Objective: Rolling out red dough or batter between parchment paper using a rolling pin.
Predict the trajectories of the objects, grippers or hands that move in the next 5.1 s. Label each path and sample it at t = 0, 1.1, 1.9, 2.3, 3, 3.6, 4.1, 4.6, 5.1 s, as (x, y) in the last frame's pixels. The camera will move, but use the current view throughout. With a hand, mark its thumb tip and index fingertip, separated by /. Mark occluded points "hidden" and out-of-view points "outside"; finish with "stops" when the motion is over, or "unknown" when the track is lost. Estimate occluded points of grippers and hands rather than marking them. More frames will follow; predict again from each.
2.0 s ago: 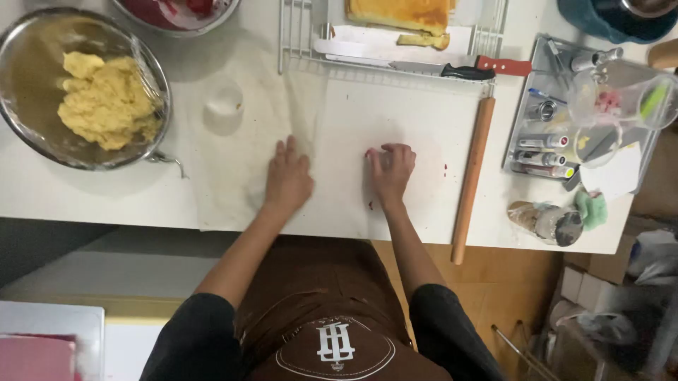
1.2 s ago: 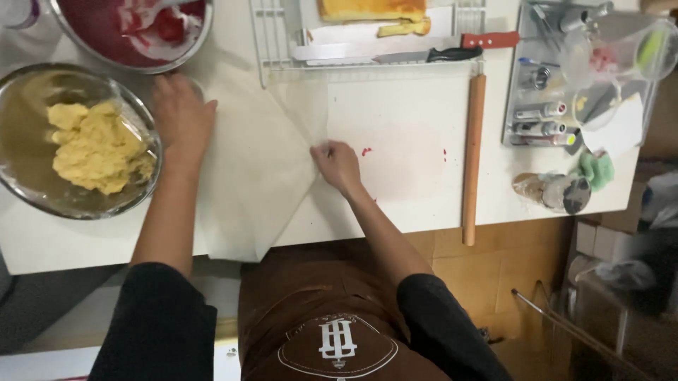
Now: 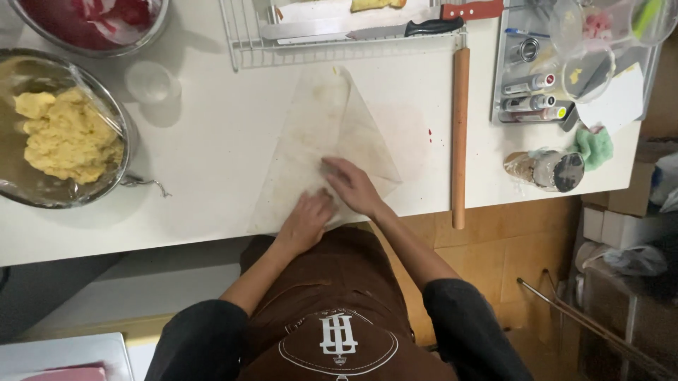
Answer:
parchment paper sheet: (323, 153) (313, 241) (317, 158) (321, 143) (324, 179) stops
steel mixing bowl with red residue: (90, 19) (90, 19) (90, 19) (90, 19) outside (193, 117) (258, 104) (339, 142) (331, 176)
spatula with light blue handle: (101, 6) (101, 6) (101, 6) (101, 6) outside (283, 42) (373, 111) (438, 128) (454, 167)
red dough: (127, 13) (127, 13) (127, 13) (127, 13) outside (198, 89) (260, 72) (345, 135) (323, 189)
left hand: (323, 229)/(330, 210) (319, 270)/(347, 272) (242, 115)/(237, 99) (278, 139)/(269, 111) outside (204, 39)/(200, 63) (207, 41)/(209, 78) (265, 80)/(259, 109) (265, 92)/(252, 126)
right hand: (327, 176)/(322, 160) (352, 222)/(337, 206) (411, 136)/(420, 112) (394, 118)/(394, 104) outside (389, 67)/(376, 16) (441, 149)/(439, 126) (490, 131)/(489, 106) (523, 117)/(523, 85)

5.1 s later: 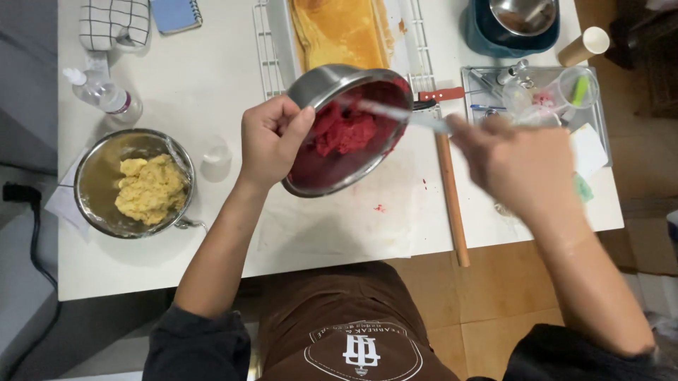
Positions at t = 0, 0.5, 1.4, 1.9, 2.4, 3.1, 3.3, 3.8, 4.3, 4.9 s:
steel mixing bowl with red residue: (346, 130) (344, 130) (320, 124) (279, 152) (261, 162) (273, 137) (261, 120) (296, 134) (296, 118) (288, 125)
spatula with light blue handle: (408, 116) (382, 140) (352, 190) (388, 231) (387, 230) (371, 222) (391, 229) (402, 156) (357, 231) (383, 216)
red dough: (342, 130) (335, 148) (313, 158) (351, 176) (336, 183) (316, 189) stops
left hand: (308, 113)/(299, 134) (304, 101)/(293, 128) (302, 130)/(293, 158) (245, 165)/(249, 184) (218, 177)/(227, 197) (268, 144)/(262, 174) (241, 131)/(240, 157) (323, 132)/(306, 154) (310, 135)/(294, 161) (248, 119)/(254, 143)
right hand: (461, 121)/(459, 108) (443, 144)/(435, 125) (375, 209)/(366, 197) (407, 254)/(401, 239) (410, 257)/(408, 243) (396, 243)/(388, 240) (413, 259)/(403, 249) (445, 183)/(435, 170) (392, 249)/(373, 245) (424, 246)/(415, 229)

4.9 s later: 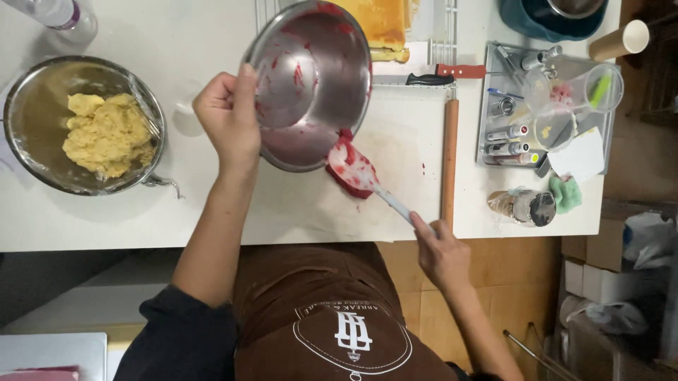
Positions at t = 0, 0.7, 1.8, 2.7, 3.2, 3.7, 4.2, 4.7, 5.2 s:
steel mixing bowl with red residue: (307, 87) (296, 86) (311, 156) (345, 146) (353, 136) (358, 121) (324, 100) (345, 132) (339, 125)
spatula with light blue handle: (381, 193) (375, 202) (451, 147) (399, 188) (407, 173) (353, 179) (398, 136) (354, 162) (392, 159)
left hand: (247, 70)/(252, 101) (280, 90)/(271, 123) (285, 70)/(296, 80) (359, 87)/(338, 112) (360, 77)/(329, 105) (327, 86)/(307, 112) (257, 73)/(249, 114) (305, 102)/(294, 133) (293, 96)/(280, 129)
right hand: (421, 228)/(415, 210) (398, 235)/(395, 218) (534, 172)/(522, 153) (456, 215)/(442, 191) (465, 206)/(453, 180) (394, 220)/(381, 195) (436, 186)/(431, 164) (408, 192)/(399, 180) (447, 197)/(431, 176)

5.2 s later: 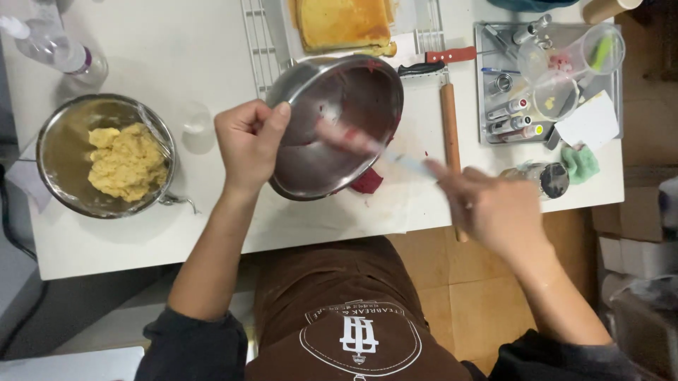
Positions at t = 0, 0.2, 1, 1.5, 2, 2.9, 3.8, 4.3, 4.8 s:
parchment paper sheet: (337, 206) (337, 206) (337, 206) (337, 206) (337, 206) (337, 206) (337, 206) (317, 143) (356, 155)
steel mixing bowl with red residue: (334, 127) (350, 142) (293, 86) (300, 100) (301, 111) (256, 120) (178, 52) (166, 55) (167, 62)
spatula with light blue handle: (390, 156) (368, 163) (419, 191) (431, 188) (441, 174) (386, 205) (204, 73) (215, 55) (215, 48)
red dough: (366, 181) (366, 181) (366, 181) (366, 181) (366, 181) (366, 181) (366, 181) (366, 181) (360, 156)
left hand: (286, 104)/(278, 136) (302, 119)/(291, 151) (205, 78)/(216, 123) (213, 87)/(224, 121) (210, 71)/(229, 73) (223, 109)/(223, 143) (121, 75)/(144, 68) (139, 79)/(155, 63) (261, 113)/(241, 99)
right hand: (448, 188)/(430, 169) (427, 186)/(412, 173) (455, 228)/(449, 207) (465, 223)/(456, 202) (481, 210)/(474, 194) (421, 235)/(411, 224) (289, 169)/(279, 168) (253, 202)/(254, 201) (384, 216)/(385, 219)

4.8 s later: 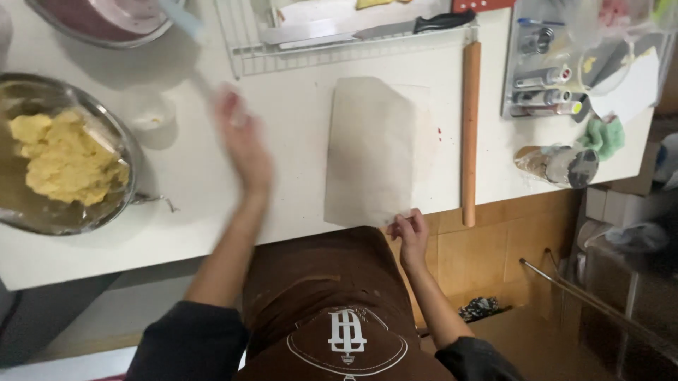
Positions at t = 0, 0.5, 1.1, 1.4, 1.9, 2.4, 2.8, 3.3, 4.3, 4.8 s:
parchment paper sheet: (371, 153) (391, 149) (393, 141) (383, 148) (388, 152) stops
wooden rolling pin: (470, 134) (470, 134) (468, 138) (467, 129) (375, 160) (373, 176) (366, 189) (364, 194) (367, 130) (373, 146)
left hand: (252, 113)/(224, 94) (385, 178)/(382, 144) (388, 151)/(381, 123) (400, 163)/(394, 128) (319, 144)/(319, 126) (331, 170)/(316, 139) (315, 188)/(304, 161) (322, 196)/(301, 166) (319, 79)/(309, 71) (330, 147)/(322, 126)
right hand: (399, 216)/(400, 218) (437, 208)/(437, 205) (461, 199)/(473, 188) (469, 181)/(468, 178) (398, 171)/(401, 153) (411, 179)/(424, 153) (412, 194)/(427, 171) (403, 203)/(421, 175) (444, 97)/(458, 79) (425, 158)/(431, 139)

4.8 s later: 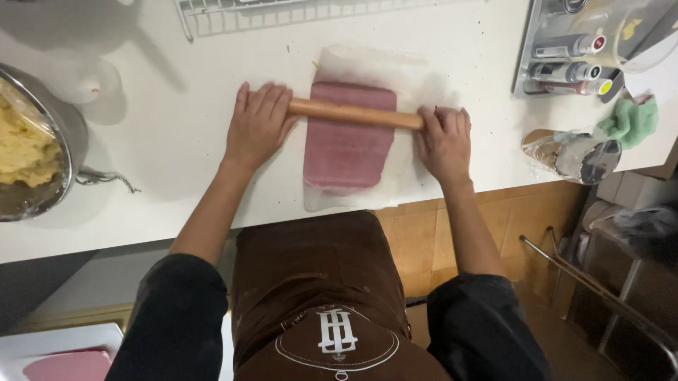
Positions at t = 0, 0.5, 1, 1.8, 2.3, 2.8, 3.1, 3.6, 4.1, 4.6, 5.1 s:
parchment paper sheet: (362, 129) (357, 130) (360, 128) (297, 123) (297, 123) (305, 128) (304, 126) (305, 129) (303, 127) (300, 128) (312, 128)
red dough: (349, 138) (341, 135) (346, 133) (298, 134) (298, 134) (299, 139) (296, 138) (297, 140) (298, 138) (294, 139) (304, 136)
wooden rolling pin: (355, 113) (390, 137) (415, 105) (360, 36) (335, 186) (348, 191) (337, 186) (336, 182) (334, 163) (332, 155) (381, 175)
left hand: (299, 116)/(290, 89) (320, 57)/(307, 42) (323, 46)/(315, 49) (196, 187)/(194, 184) (242, 182)/(239, 173) (248, 181)/(246, 185) (248, 179)/(245, 183) (247, 181)/(246, 185) (248, 180)/(246, 185) (247, 172)/(246, 175) (251, 161)/(249, 164)
right hand: (414, 129)/(421, 106) (396, 202)/(401, 194) (385, 192)/(391, 201) (428, 110)/(435, 93) (388, 192)/(389, 177) (320, 193)/(311, 183) (307, 188)/(291, 177) (307, 184)/(292, 173) (304, 161)/(300, 141) (308, 147)/(312, 127) (353, 160)/(358, 142)

